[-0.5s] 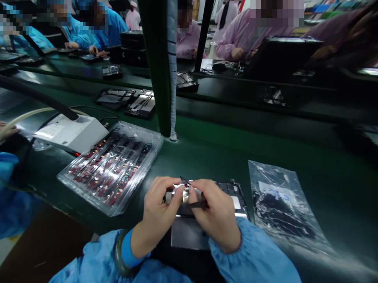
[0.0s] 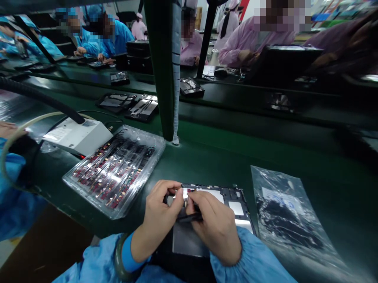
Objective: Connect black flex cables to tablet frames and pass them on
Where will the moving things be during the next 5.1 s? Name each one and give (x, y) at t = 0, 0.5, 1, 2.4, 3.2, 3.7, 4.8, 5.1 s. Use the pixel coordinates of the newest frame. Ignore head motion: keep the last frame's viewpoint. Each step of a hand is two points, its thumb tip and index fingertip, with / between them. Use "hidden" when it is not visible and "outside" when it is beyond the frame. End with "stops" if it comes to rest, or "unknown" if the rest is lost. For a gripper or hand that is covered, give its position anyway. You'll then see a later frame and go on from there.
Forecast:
black tablet frame with silver panels: (204, 220) (204, 220) (204, 220) (201, 216) (201, 217) (201, 219) (202, 220) (208, 212)
black flex cable: (184, 193) (183, 198) (232, 177) (204, 188) (212, 194) (211, 194) (205, 192) (200, 183)
black tweezers: (190, 218) (189, 220) (260, 187) hidden hidden hidden (256, 228) (286, 236)
left hand: (180, 188)/(180, 187) (179, 191)/(179, 194) (135, 174)/(136, 176) (191, 199)/(197, 196) (191, 198)/(203, 192) (190, 198)/(204, 193) (197, 189)/(196, 183) (194, 177)/(189, 178)
right hand: (192, 201)/(186, 198) (190, 203)/(184, 201) (230, 178)/(232, 181) (212, 197)/(205, 190) (231, 207)/(220, 196) (229, 204)/(219, 195) (250, 218)/(248, 211) (262, 220)/(252, 222)

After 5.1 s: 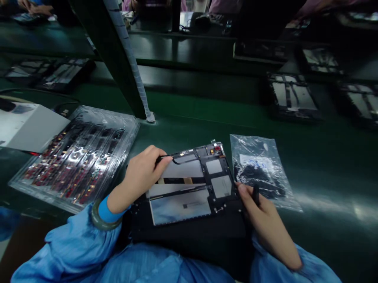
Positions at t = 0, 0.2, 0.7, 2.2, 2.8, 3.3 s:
black tablet frame with silver panels: (185, 189) (185, 188) (179, 202) stops
black flex cable: (177, 162) (176, 162) (185, 176) stops
black tweezers: (256, 194) (259, 199) (198, 185) (205, 175) (202, 174) (200, 194)
left hand: (169, 157)/(165, 159) (167, 158)/(164, 158) (166, 178)/(176, 177) (169, 183)/(180, 176) stops
right hand: (236, 185)/(228, 186) (243, 187)/(236, 182) (204, 179)/(201, 165) (204, 172)/(204, 175) (206, 174)/(203, 172) (209, 187)/(192, 175)

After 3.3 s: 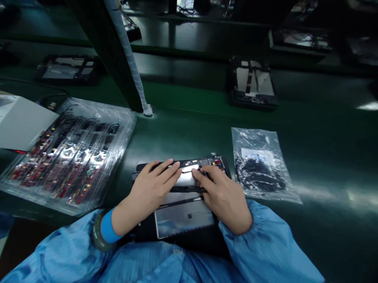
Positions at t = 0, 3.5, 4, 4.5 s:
black tablet frame with silver panels: (182, 199) (201, 202) (192, 72) (101, 75)
black flex cable: (187, 171) (180, 168) hidden hidden
black tweezers: (201, 189) (282, 188) (220, 119) (181, 75)
left hand: (170, 178)/(181, 172) (158, 164)/(157, 158) (64, 155)/(57, 148) (57, 147)/(61, 144)
right hand: (210, 182)/(193, 170) (248, 187)/(240, 174) (228, 83)/(221, 84) (170, 79)/(168, 82)

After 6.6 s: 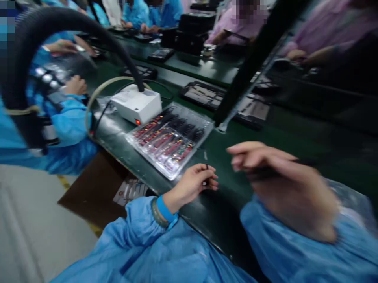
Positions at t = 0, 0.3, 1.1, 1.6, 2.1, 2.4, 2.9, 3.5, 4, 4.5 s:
black flex cable: (207, 165) (232, 172) (292, 199) (288, 199) (314, 219) (303, 206) (283, 193) (280, 191) (285, 194) (283, 192)
black tweezers: outside outside outside outside outside (371, 254) (336, 229) (337, 230) (321, 223) (303, 217)
left hand: (211, 166)/(215, 166) (240, 186)/(241, 180) (290, 218)/(297, 209) (285, 218)/(294, 211) (338, 257)/(332, 244) (333, 246)/(331, 236) (310, 219)/(307, 216) (303, 216)/(303, 214) (317, 224)/(308, 218) (310, 222)/(306, 216)
right hand: (266, 151)/(244, 171) outside outside outside outside (373, 249)/(354, 249) (339, 225)/(331, 227) (338, 225)/(328, 227) (329, 219)/(319, 222) (313, 213)/(301, 212)

